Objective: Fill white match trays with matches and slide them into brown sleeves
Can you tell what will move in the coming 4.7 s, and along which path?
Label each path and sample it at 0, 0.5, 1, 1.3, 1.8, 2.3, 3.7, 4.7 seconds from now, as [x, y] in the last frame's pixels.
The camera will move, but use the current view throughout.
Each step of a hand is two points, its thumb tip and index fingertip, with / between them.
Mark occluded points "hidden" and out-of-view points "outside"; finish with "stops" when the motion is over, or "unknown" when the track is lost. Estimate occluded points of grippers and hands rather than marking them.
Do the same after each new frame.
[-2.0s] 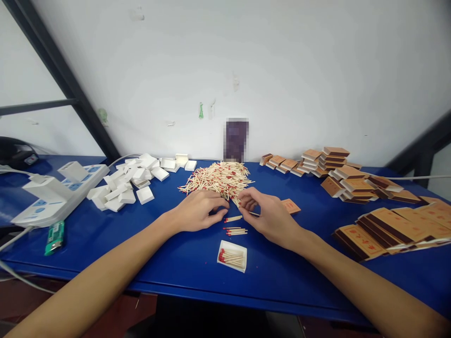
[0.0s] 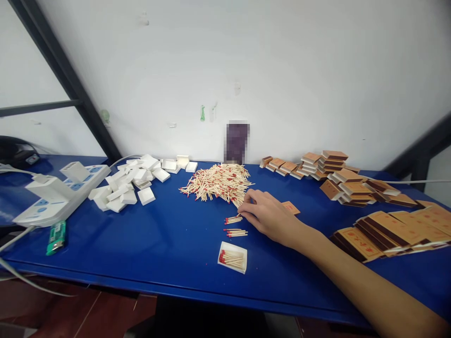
small bunch of red-tipped matches: [235, 226] [233, 222] [236, 228] [235, 224] [231, 220] [233, 250] hidden hidden
right hand: [243, 211]/[240, 215] [237, 218]/[232, 221] [237, 233]/[228, 228] [236, 227]/[230, 228] [237, 223]/[233, 226] [248, 252]/[243, 260] [242, 250]/[243, 253] [240, 248]/[239, 249]

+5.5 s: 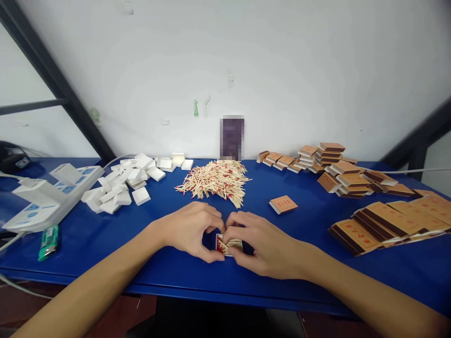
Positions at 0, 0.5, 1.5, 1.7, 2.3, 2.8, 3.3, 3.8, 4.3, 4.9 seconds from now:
white match tray: [228, 246] [229, 249] [235, 254] stops
left hand: [222, 259]/[216, 243] [223, 267]/[221, 246] [216, 217]/[223, 211] [215, 223]/[222, 216] [212, 216]/[214, 217] [220, 213]/[219, 214] [220, 218]/[217, 216] [216, 215]/[216, 217] [221, 218]/[217, 218] [212, 211]/[213, 214]
right hand: [234, 249]/[229, 251] [238, 233]/[231, 238] [236, 224]/[235, 231] [238, 224]/[236, 228] [241, 220]/[232, 222] [240, 216]/[230, 216] [239, 221]/[228, 220] [237, 223]/[228, 225] [237, 225]/[226, 226] [237, 223]/[227, 222]

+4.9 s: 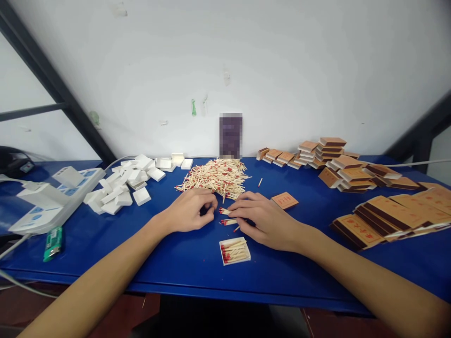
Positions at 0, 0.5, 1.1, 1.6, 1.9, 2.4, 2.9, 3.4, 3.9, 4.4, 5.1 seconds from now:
white match tray: [235, 251] [235, 251] [235, 251] [235, 251] [235, 251] [235, 251] [235, 251] [235, 251] [235, 251] [235, 251] [232, 239]
small bunch of red-tipped matches: [228, 217] [229, 217] [230, 219] [230, 220] [230, 220] [231, 220] [229, 217] [229, 215] [229, 216] [232, 247] hidden
single matchstick: [237, 229] [237, 229] [237, 229] [238, 226] [238, 227] [247, 209] hidden hidden hidden [249, 204] [249, 204]
left hand: [212, 210]/[213, 213] [219, 214]/[223, 207] [217, 222]/[224, 222] [218, 224]/[224, 224] [218, 224]/[223, 223] [219, 225]/[225, 218] [229, 223]/[228, 214] [225, 217]/[222, 218] [225, 217]/[220, 217] [226, 258]/[222, 252] [232, 254]/[228, 233]
right hand: [238, 221]/[227, 220] [238, 209]/[235, 212] [244, 225]/[237, 224] [242, 225]/[236, 228] [243, 227]/[242, 232] [251, 207]/[253, 213] [238, 219]/[235, 215] [232, 217]/[231, 218] [235, 216]/[233, 219] [244, 249]/[240, 255] [240, 249]/[237, 246]

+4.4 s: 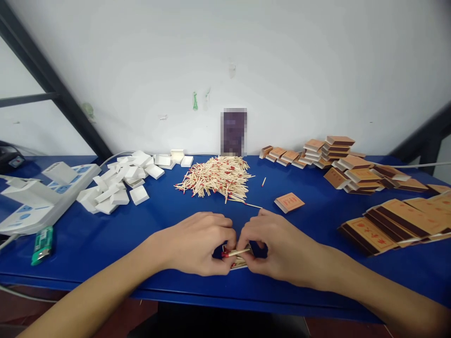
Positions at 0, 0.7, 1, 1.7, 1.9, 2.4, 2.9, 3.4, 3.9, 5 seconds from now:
white match tray: [237, 260] [237, 243] [237, 243] [233, 245] [235, 238] [236, 237] [236, 239] [231, 236] [231, 237] [227, 238]
left hand: [229, 263]/[225, 257] [235, 259]/[231, 236] [228, 258]/[220, 231] [229, 247]/[218, 233] [228, 216]/[218, 228] [223, 208]/[217, 216] [229, 256]/[223, 255] outside [224, 202]/[208, 214] [229, 244]/[223, 232]
right hand: [248, 253]/[245, 260] [244, 253]/[241, 250] [244, 251]/[242, 250] [240, 252]/[237, 252] [240, 245]/[232, 244] [242, 246]/[230, 237] [241, 249]/[232, 237] [238, 243]/[233, 247] [240, 249]/[233, 236] [231, 233]/[233, 230]

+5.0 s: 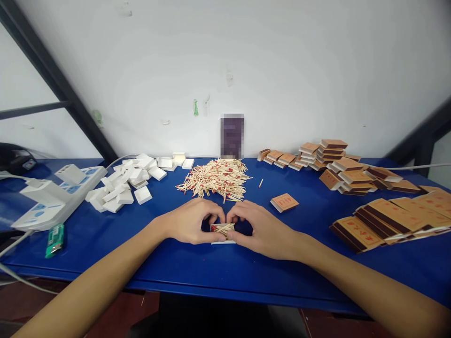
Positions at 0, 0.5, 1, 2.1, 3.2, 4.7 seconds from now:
white match tray: [223, 234] [224, 231] [225, 235] [225, 235] [229, 229] [233, 240]
left hand: [226, 240]/[221, 230] [223, 233]/[225, 228] [224, 231]/[228, 234] [216, 262]/[210, 264] [220, 230]/[221, 222] [221, 213]/[230, 200]
right hand: [228, 230]/[230, 228] [237, 222]/[236, 227] [235, 227]/[233, 228] [233, 235]/[238, 241] [238, 237]/[234, 235] [249, 205]/[250, 211]

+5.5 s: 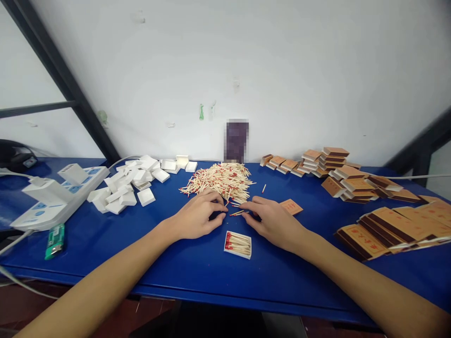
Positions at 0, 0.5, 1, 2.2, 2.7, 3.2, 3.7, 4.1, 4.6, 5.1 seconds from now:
small bunch of red-tipped matches: [237, 213] [236, 215] [236, 212] [233, 218] [229, 220] [228, 219] [230, 219] [233, 240] hidden hidden
left hand: [226, 216]/[231, 214] [221, 212]/[234, 213] [220, 214]/[229, 218] [221, 206]/[221, 207] [230, 225]/[225, 214] [228, 220]/[222, 221] [230, 220]/[225, 223] [233, 246]/[232, 245] [231, 259]/[226, 233] [231, 234]/[223, 234]
right hand: [244, 212]/[239, 211] [245, 215]/[244, 218] [245, 212]/[240, 214] [240, 219]/[234, 220] [238, 220]/[230, 214] [235, 221]/[231, 218] [239, 215]/[240, 220] [247, 224]/[255, 232] [246, 244]/[252, 246] [242, 238]/[250, 241]

